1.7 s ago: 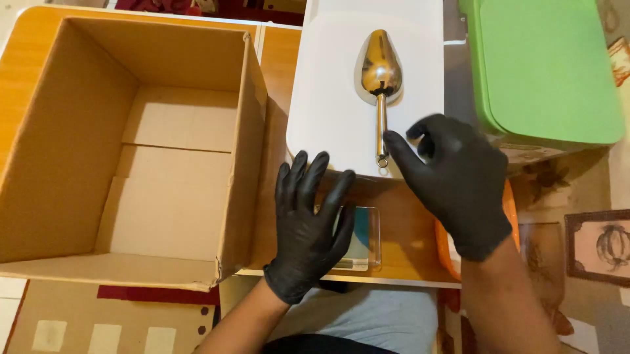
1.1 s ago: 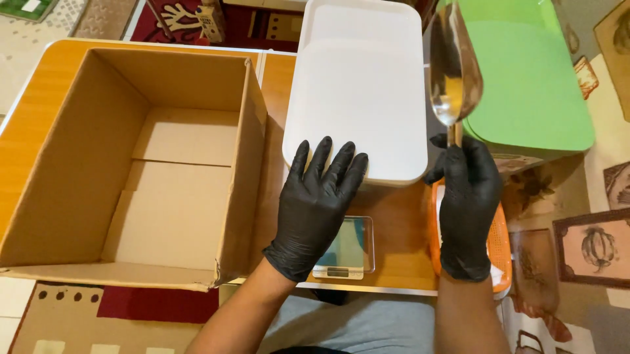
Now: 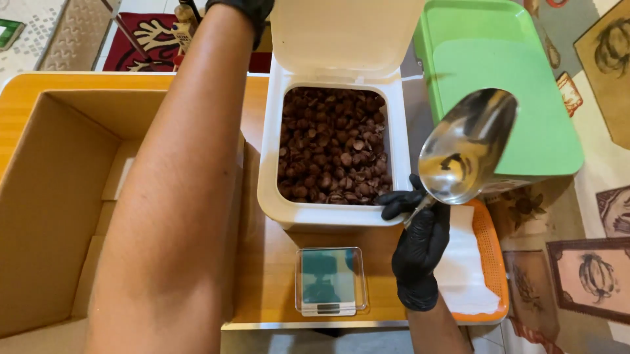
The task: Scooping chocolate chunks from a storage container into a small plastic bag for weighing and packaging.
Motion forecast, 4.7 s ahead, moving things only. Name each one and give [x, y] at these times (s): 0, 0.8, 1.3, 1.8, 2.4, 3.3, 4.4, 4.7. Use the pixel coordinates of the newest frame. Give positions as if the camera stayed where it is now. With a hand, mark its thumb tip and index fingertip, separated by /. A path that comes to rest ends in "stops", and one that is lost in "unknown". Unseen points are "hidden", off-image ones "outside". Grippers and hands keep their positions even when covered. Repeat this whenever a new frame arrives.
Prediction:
metal scoop: [459, 165] [515, 211] [351, 184] [336, 190] stops
white hinged container lid: [345, 25] [311, 91] stops
small clear plastic bag: hidden hidden hidden hidden [468, 249] [455, 266] [337, 287] [345, 304]
left hand: [306, 16]/outside [285, 53]/[240, 23] [321, 200]/[294, 154] [370, 343]/[388, 332] [465, 311]/[475, 285] [453, 292]/[461, 287] [259, 325]/[252, 305] [209, 305]/[162, 277]
right hand: [430, 209]/[407, 188] [465, 245]/[459, 233] [374, 195]/[375, 189] [561, 243]/[545, 248] [502, 293]/[503, 270] [450, 290]/[477, 261] [375, 274]/[372, 271] [382, 284]/[378, 276]

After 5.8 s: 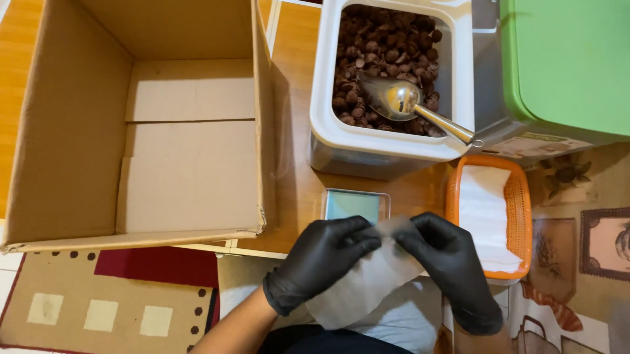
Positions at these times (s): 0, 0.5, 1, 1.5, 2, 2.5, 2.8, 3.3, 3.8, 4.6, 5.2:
small clear plastic bag: [366, 277] [367, 261] [371, 249] [388, 243] [369, 238] [351, 244] [351, 248] [362, 253] [379, 260] [382, 233] [358, 238]
left hand: [378, 243]/[372, 243] [360, 252]/[350, 260] [327, 238]/[333, 249] [329, 251]/[330, 226] [351, 242]/[357, 230] [333, 242]/[338, 233] [341, 247]/[343, 235] [346, 249]/[353, 236] [362, 261]/[371, 246] [372, 264]/[356, 231] [347, 246]/[341, 222]
right hand: [397, 236]/[400, 238] [405, 223]/[406, 230] [423, 219]/[415, 213] [433, 221]/[423, 213] [394, 247]/[387, 223] [406, 243]/[399, 217] [401, 252]/[395, 226] [387, 252]/[375, 231] [401, 261]/[375, 244] [424, 222]/[412, 202] [400, 234]/[392, 219]

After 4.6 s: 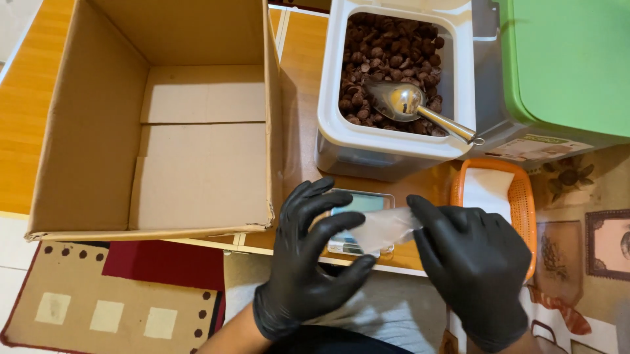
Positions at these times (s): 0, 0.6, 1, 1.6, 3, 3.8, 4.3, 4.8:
small clear plastic bag: [384, 228] [361, 233] [363, 221] [367, 205] [368, 212] [367, 203] [390, 209] [390, 211]
left hand: [374, 253]/[358, 220] [350, 238]/[345, 214] [332, 237]/[334, 225] [338, 237]/[330, 226] [339, 247]/[319, 265] [366, 250]/[358, 233] [346, 233]/[353, 224] [352, 233]/[357, 227]
right hand: [425, 215]/[413, 196] [402, 227]/[394, 212] [404, 235]/[415, 216] [401, 226]/[416, 227] [398, 267]/[405, 273] [411, 245]/[402, 252] [411, 243]/[398, 252] [410, 244]/[389, 252]

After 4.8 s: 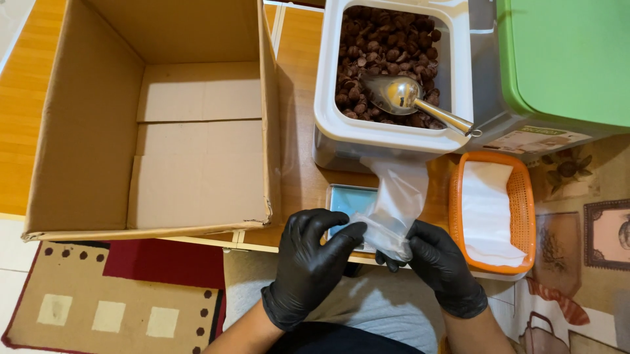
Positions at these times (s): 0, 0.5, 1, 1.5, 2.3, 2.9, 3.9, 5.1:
small clear plastic bag: [392, 206] [389, 206] [369, 200] [364, 197] [356, 195] [378, 190] [365, 199] [354, 222]
left hand: [354, 229]/[359, 223] [350, 227]/[351, 228] [344, 222]/[345, 225] [343, 223]/[346, 226] [286, 214]/[278, 201] [349, 219]/[344, 206] [339, 216]/[338, 214] [322, 224]/[320, 216]
right hand: [412, 240]/[392, 248] [410, 238]/[392, 246] [390, 235]/[409, 225] [378, 240]/[386, 223] [395, 220]/[398, 214] [401, 230]/[407, 225] [401, 220]/[401, 218] [379, 261]/[382, 235]

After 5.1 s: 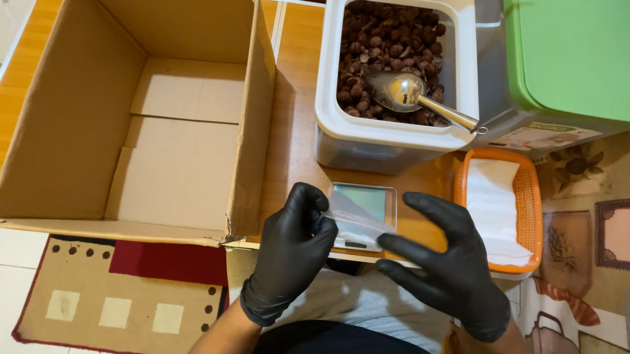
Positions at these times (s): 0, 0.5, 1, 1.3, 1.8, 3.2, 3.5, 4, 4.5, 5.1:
small clear plastic bag: [354, 221] [366, 278] [360, 315] [368, 314] [370, 305] [386, 185] [365, 191] [361, 187] [363, 206] [356, 207]
left hand: [323, 223]/[321, 215] [353, 260]/[362, 209] [350, 271]/[351, 260] [345, 269]/[346, 267] [342, 272]/[334, 254] [343, 234]/[337, 215] [357, 216]/[337, 207] [323, 204]/[329, 205] [325, 220]/[330, 217] [328, 222]/[335, 219]
right hand: [380, 260]/[383, 234] [403, 259]/[396, 253] [410, 282]/[400, 285] [410, 270]/[416, 278] [388, 272]/[410, 268] [421, 208]/[420, 199] [387, 221]/[399, 214] [383, 227]/[390, 215] [383, 234]/[410, 215] [377, 228]/[391, 212]

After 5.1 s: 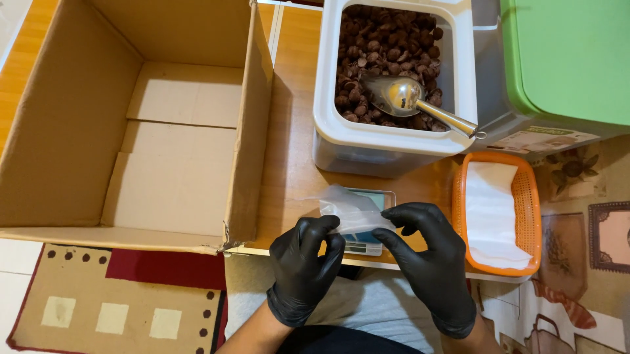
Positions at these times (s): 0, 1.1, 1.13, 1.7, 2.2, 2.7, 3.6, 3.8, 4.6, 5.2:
small clear plastic bag: [354, 210] [364, 203] [364, 204] [366, 205] [369, 212] [367, 206] [373, 213] [374, 221] [378, 256] [368, 307]
left hand: [326, 226]/[333, 223] [329, 220]/[342, 199] [329, 222]/[341, 198] [334, 225]/[338, 207] [335, 230]/[340, 214] [332, 226]/[336, 215] [337, 234]/[332, 218] [336, 234]/[335, 228] [360, 253]/[365, 219] [352, 262]/[342, 261]
right hand: [375, 231]/[389, 215] [398, 216]/[396, 208] [397, 217]/[394, 207] [396, 221]/[399, 211] [405, 227]/[410, 200] [400, 222]/[406, 216] [404, 234]/[431, 213] [416, 234]/[430, 218] [405, 255]/[406, 257] [405, 289]/[408, 275]

